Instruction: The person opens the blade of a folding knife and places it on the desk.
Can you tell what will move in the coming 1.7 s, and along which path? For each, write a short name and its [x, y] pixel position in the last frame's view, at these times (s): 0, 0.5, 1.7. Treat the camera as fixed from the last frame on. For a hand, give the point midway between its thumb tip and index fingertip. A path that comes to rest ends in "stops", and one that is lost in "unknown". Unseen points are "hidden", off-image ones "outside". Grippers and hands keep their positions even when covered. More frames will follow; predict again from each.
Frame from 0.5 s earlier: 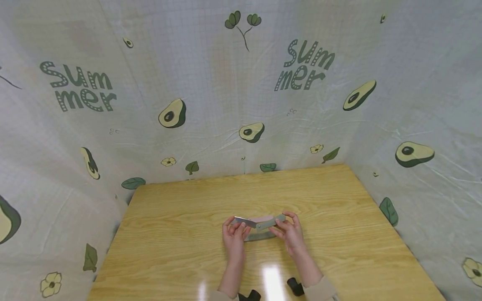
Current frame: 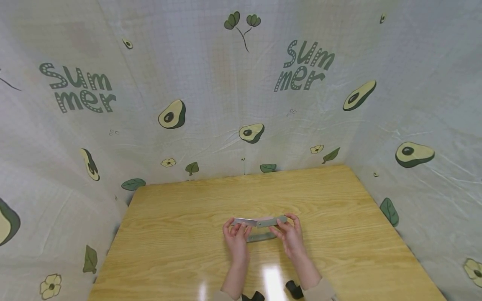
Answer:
green folding knife: [261, 223] [260, 222] [255, 233]
left hand: [240, 225] [239, 226] [232, 239]
right hand: [284, 220] [285, 221] [284, 232]

